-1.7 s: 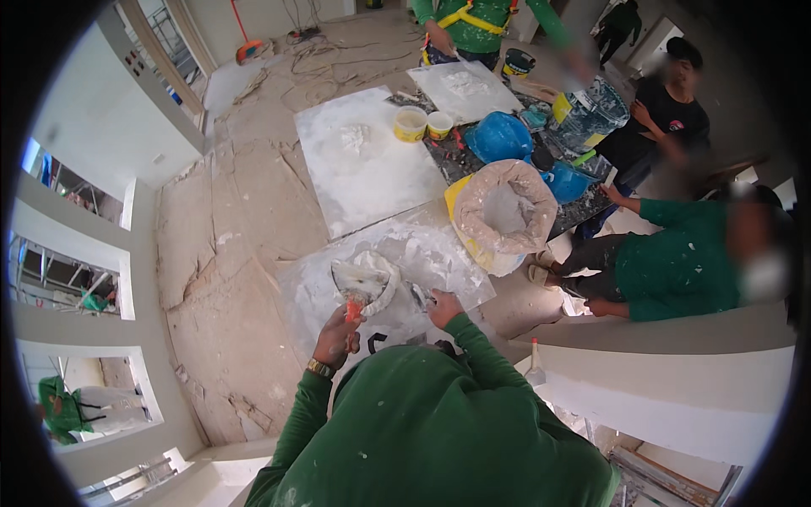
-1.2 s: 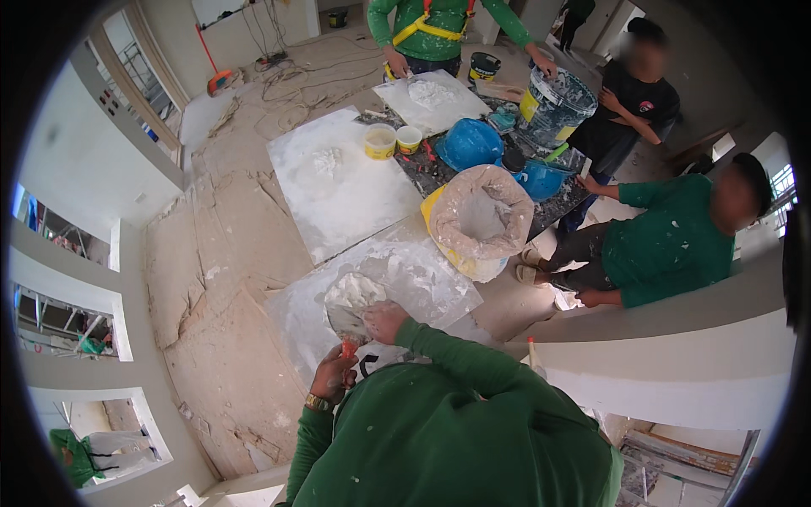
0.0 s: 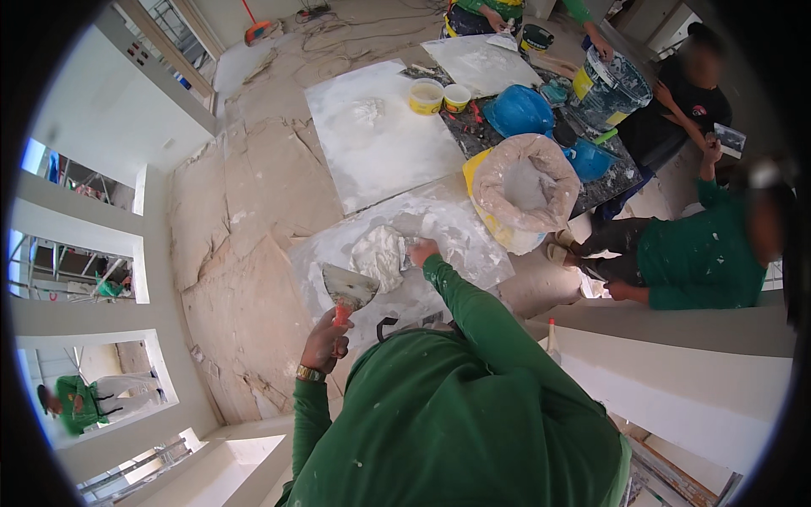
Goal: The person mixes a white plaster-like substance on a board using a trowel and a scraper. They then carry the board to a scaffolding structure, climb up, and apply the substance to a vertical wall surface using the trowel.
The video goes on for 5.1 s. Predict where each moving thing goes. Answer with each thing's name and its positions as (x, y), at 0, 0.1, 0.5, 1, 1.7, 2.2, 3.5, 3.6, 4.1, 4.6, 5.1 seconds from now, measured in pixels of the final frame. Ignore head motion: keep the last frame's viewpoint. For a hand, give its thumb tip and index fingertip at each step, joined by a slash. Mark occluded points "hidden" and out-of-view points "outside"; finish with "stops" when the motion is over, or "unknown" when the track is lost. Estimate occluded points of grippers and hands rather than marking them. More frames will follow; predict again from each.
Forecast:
wide putty knife with orange handle: (347, 297) (353, 302) (374, 280) (348, 298) (373, 288) (332, 290) (317, 286) (314, 286) (309, 285) (304, 287) (314, 279)
flat rectangular metal scraper: (405, 251) (395, 252) (377, 268) (393, 224) (374, 273) (418, 288) (383, 257) (376, 270) hidden hidden hidden
left hand: (343, 328)/(346, 308) (348, 329)/(352, 312) (375, 307)/(379, 294) (350, 329)/(349, 311) (370, 309)/(376, 295) (317, 320)/(329, 304) (303, 311)/(314, 298) (300, 312)/(312, 298) (297, 311)/(308, 298) (294, 312)/(305, 299) (301, 306)/(312, 293)
right hand: (407, 247)/(411, 244) (394, 249)/(396, 247) (389, 278)/(391, 273) (401, 213)/(401, 201) (396, 282)/(397, 276) (425, 291)/(427, 284) (383, 269)/(381, 267) (388, 276)/(385, 275) (386, 271)/(386, 269) (390, 269)/(384, 265) (390, 284)/(385, 281)

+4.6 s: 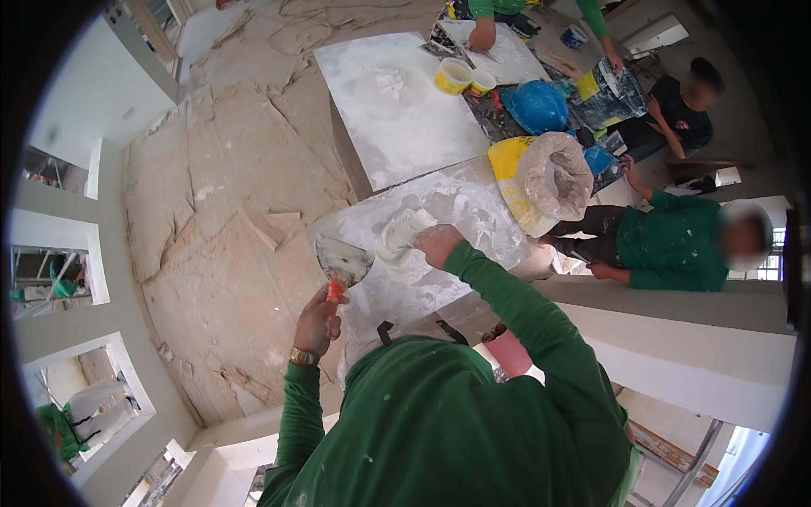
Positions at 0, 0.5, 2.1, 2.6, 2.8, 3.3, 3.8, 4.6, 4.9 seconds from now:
wide putty knife with orange handle: (341, 270) (354, 262) (399, 273) (404, 251) (396, 259) (412, 263) (396, 267) (399, 259) (389, 266)
flat rectangular metal scraper: hidden hidden (429, 235) (476, 266) (453, 278) (423, 251) (447, 240) (496, 273) (474, 241)
left hand: (332, 301)/(339, 284) (343, 293)/(350, 277) (385, 298)/(392, 284) (398, 279)/(403, 268) (381, 284)/(390, 271) (404, 287)/(411, 278) (379, 294)/(388, 281) (386, 284)/(393, 274) (375, 297)/(381, 280)
right hand: (426, 249)/(418, 245) (425, 265)/(417, 262) (434, 243)/(430, 235) (488, 267)/(490, 265) (464, 278)/(463, 275) (429, 260)/(430, 251) (456, 239)/(462, 238) (504, 274)/(509, 277) (481, 241)/(487, 241)

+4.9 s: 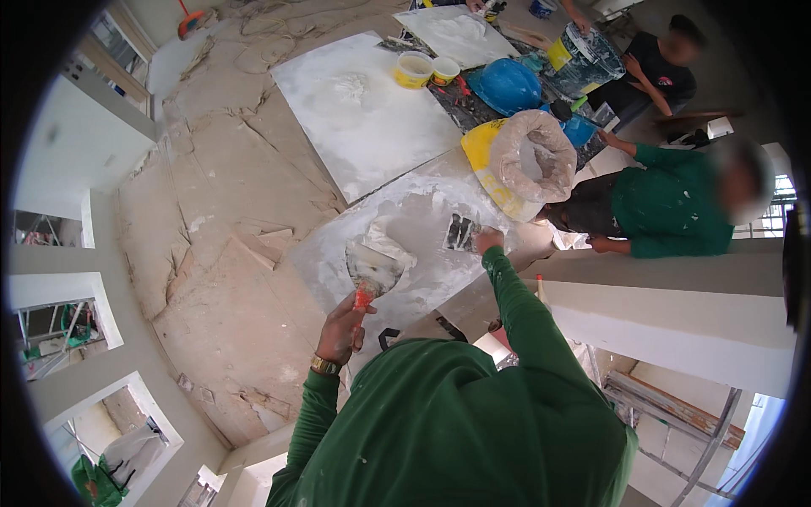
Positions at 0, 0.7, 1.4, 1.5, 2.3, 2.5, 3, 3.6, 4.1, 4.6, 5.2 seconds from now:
wide putty knife with orange handle: (370, 279) (385, 276) (363, 265) (354, 266) (372, 249) (373, 246) (352, 262) (390, 275) stops
flat rectangular metal scraper: (463, 233) (385, 246) (419, 282) (407, 265) (412, 296) (395, 313) (400, 242) (410, 254) (419, 276) (402, 240) (424, 253)
left hand: (360, 311)/(366, 293) (374, 304)/(384, 291) (349, 293)/(358, 278) (345, 297)/(353, 282) (364, 269)/(371, 262) (363, 267)/(371, 259) (342, 295)/(347, 276) (390, 304)/(396, 289) (392, 296)/(396, 283) (378, 308)/(381, 290) (380, 297)/(384, 283)
right hand: (469, 232)/(477, 232) (397, 245)/(389, 238) (423, 282)/(424, 277) (411, 261)/(411, 258) (427, 308)/(418, 296) (407, 329)/(394, 318) (404, 255)/(401, 250) (408, 257)/(410, 248) (430, 287)/(423, 276) (411, 246)/(415, 244) (435, 266)/(428, 255)

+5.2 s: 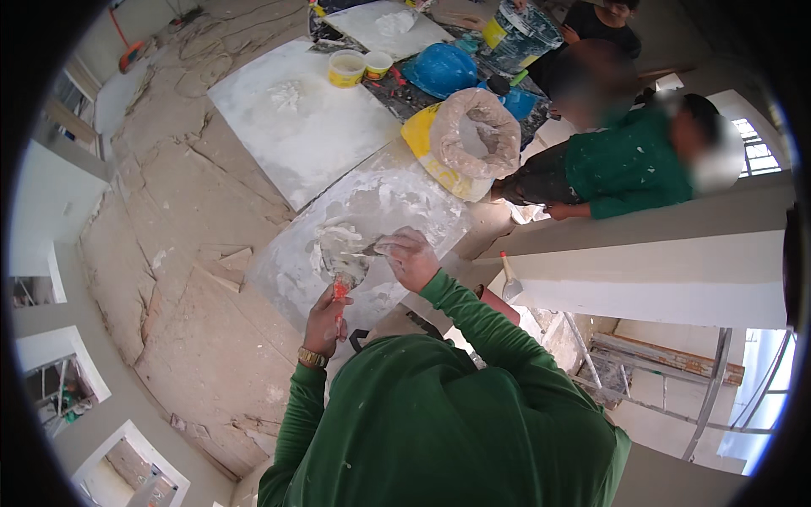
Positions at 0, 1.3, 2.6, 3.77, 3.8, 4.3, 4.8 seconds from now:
wide putty knife with orange handle: (343, 274) (343, 281) (348, 296) (292, 307) (292, 307) (346, 279) (341, 281)
flat rectangular metal scraper: (376, 247) (371, 260) (338, 233) hidden hidden (365, 275) (368, 282)
left hand: (340, 300)/(342, 285) (334, 304)/(341, 287) (340, 333)/(333, 307) (297, 347)/(285, 327) (297, 347)/(286, 328) (345, 300)/(355, 289) (331, 299)/(343, 295)
right hand: (390, 258)/(380, 249) (379, 274)/(372, 270) (353, 238)/(349, 231) (368, 259)/(361, 256) (371, 256)/(364, 253) (365, 280)/(359, 266) (376, 295)/(363, 280)

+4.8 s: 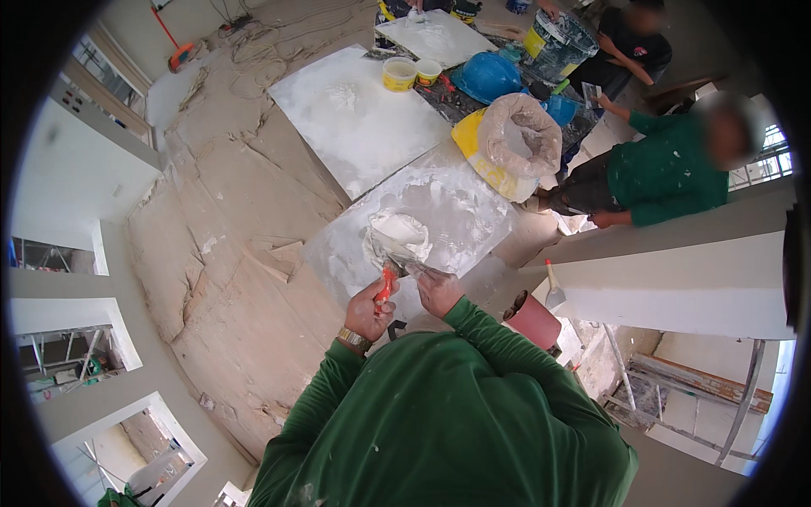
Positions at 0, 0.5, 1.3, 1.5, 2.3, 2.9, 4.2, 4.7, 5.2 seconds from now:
wide putty knife with orange handle: (390, 262) (390, 263) (403, 277) (406, 280) (363, 284) (428, 260) (487, 217) stops
flat rectangular metal scraper: (416, 267) (413, 265) (409, 262) (393, 250) (473, 232) (470, 249) stops
left hand: (380, 279)/(391, 277) (379, 284)/(392, 282) (393, 307)/(392, 284) (394, 312)/(393, 287) (361, 320)/(350, 298) (414, 296)/(403, 274) (497, 255)/(492, 242) (348, 292)/(353, 276) (341, 217)/(329, 223)
right hand: (422, 280)/(411, 264) (412, 277)/(404, 264) (428, 273)/(410, 266) (411, 253)/(396, 245) (484, 228)/(482, 225) (480, 257)/(484, 259) (456, 283)/(433, 289) (439, 308)/(433, 305) (430, 300)/(426, 299)

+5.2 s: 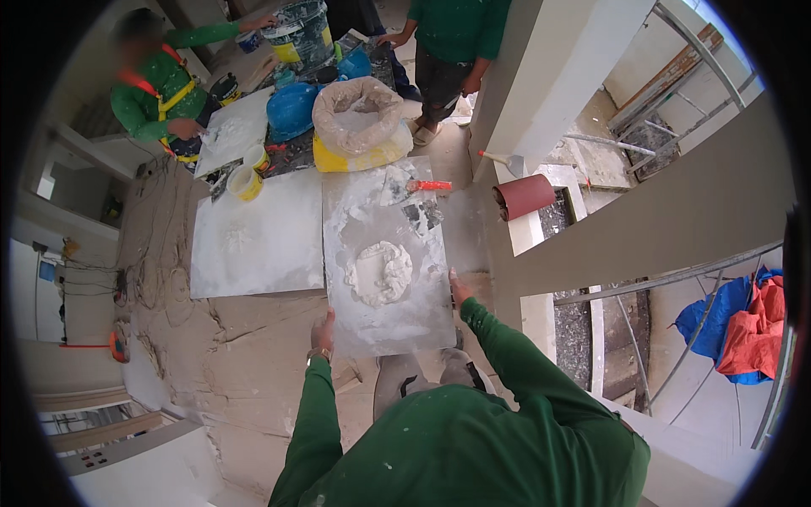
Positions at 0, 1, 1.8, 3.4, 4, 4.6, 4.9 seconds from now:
wide putty knife with orange handle: (405, 185) (489, 314) (659, 445) (781, 343) (783, 332) hidden hidden
flat rectangular metal scraper: (422, 217) (479, 349) (624, 464) hidden hidden hidden hidden
gray plaster-smeared mixing board: (385, 256) (419, 359) (574, 451) (773, 322) (774, 322) (780, 318) (780, 315)
left hand: (332, 307)/(331, 319) (339, 364)/(322, 380) (528, 378)/(506, 375) unknown
right hand: (447, 275)/(444, 277) (462, 405)/(448, 398) (564, 494)/(562, 464) (768, 375)/(763, 371) (764, 374)/(758, 368) (540, 403)/(534, 404) (518, 412)/(513, 413)

